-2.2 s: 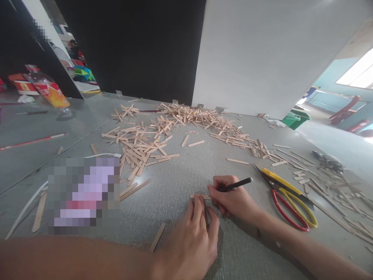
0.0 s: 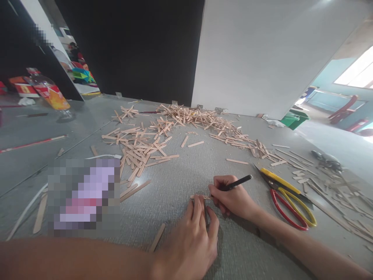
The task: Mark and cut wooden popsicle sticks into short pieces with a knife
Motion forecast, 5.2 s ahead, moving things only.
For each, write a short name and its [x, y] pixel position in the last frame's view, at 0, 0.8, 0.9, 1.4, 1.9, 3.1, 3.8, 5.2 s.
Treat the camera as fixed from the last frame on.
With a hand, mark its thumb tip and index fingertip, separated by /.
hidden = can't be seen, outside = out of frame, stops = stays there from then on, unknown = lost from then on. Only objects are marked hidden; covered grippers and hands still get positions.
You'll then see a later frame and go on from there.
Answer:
black pen: [231, 186] [243, 173] [246, 173] [194, 158] stops
yellow and black utility knife: [281, 181] [281, 181] [281, 181] [281, 181] hidden [263, 183] [254, 197] [255, 204]
marked wooden popsicle stick: [204, 198] [205, 196] [207, 200] [212, 203] [210, 202] [212, 202] [215, 204] [216, 204]
left hand: [214, 235]/[211, 210] [215, 232]/[216, 203] [216, 231]/[216, 203] [213, 223]/[216, 209] [215, 230]/[218, 208] [216, 236]/[218, 208] [214, 243]/[222, 212] [217, 241]/[224, 209]
right hand: [207, 189]/[219, 198] [216, 167]/[223, 179] [219, 165]/[223, 171] [229, 166]/[221, 161] unknown

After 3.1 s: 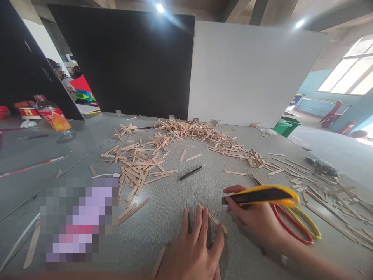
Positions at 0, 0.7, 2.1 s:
yellow and black utility knife: [259, 197] [253, 211] [255, 219]
left hand: [220, 258]/[220, 225] [218, 266]/[224, 230] [221, 264]/[225, 226]
right hand: [225, 198]/[224, 198] [218, 207]/[219, 216] [219, 210]/[221, 219]

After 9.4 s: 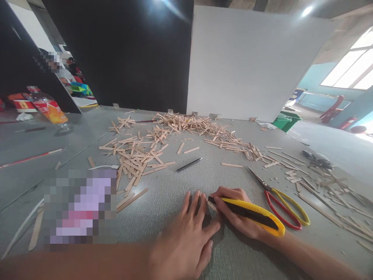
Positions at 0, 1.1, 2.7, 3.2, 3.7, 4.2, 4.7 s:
yellow and black utility knife: [247, 212] [252, 214] hidden hidden [290, 239] [250, 209] [248, 210]

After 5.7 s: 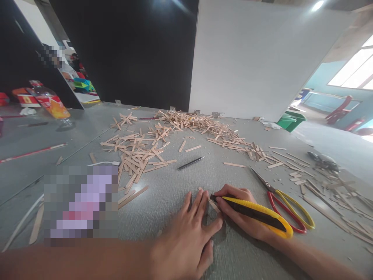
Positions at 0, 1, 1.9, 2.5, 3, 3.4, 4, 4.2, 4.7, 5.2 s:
yellow and black utility knife: [252, 212] [253, 217] [257, 220] [253, 213] [252, 216] [252, 218] [255, 217] [256, 218] [258, 222] [253, 218]
right hand: [217, 199]/[217, 204] [217, 200]/[220, 209] [219, 202]/[226, 213] [217, 198]/[219, 206] [217, 199]/[219, 207] [217, 200]/[219, 207] [218, 201]/[227, 212] [219, 200]/[226, 212] [221, 200]/[224, 211] [218, 200]/[219, 206]

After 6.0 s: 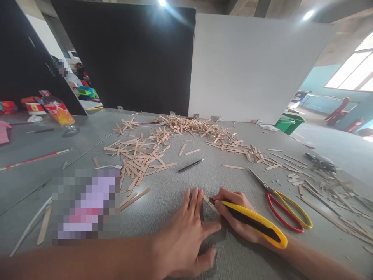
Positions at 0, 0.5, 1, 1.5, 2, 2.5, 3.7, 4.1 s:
yellow and black utility knife: [249, 219] [251, 221] [252, 219] [252, 216] [291, 217] [314, 208] [254, 200] [253, 211]
marked wooden popsicle stick: [210, 205] [211, 204] [211, 204] [211, 205] [222, 211] [209, 173] [210, 206] [214, 207]
left hand: [217, 254]/[217, 225] [218, 255]/[216, 225] [217, 256]/[215, 227] [217, 246]/[215, 211] [213, 201]/[202, 216] [206, 171]/[201, 186] [214, 237]/[217, 212] [212, 239]/[222, 214]
right hand: [215, 202]/[216, 208] [216, 204]/[222, 212] [217, 202]/[222, 211] [218, 202]/[216, 206] [234, 200]/[227, 207] [260, 175]/[267, 164] [222, 191]/[222, 200] [218, 198]/[223, 208]

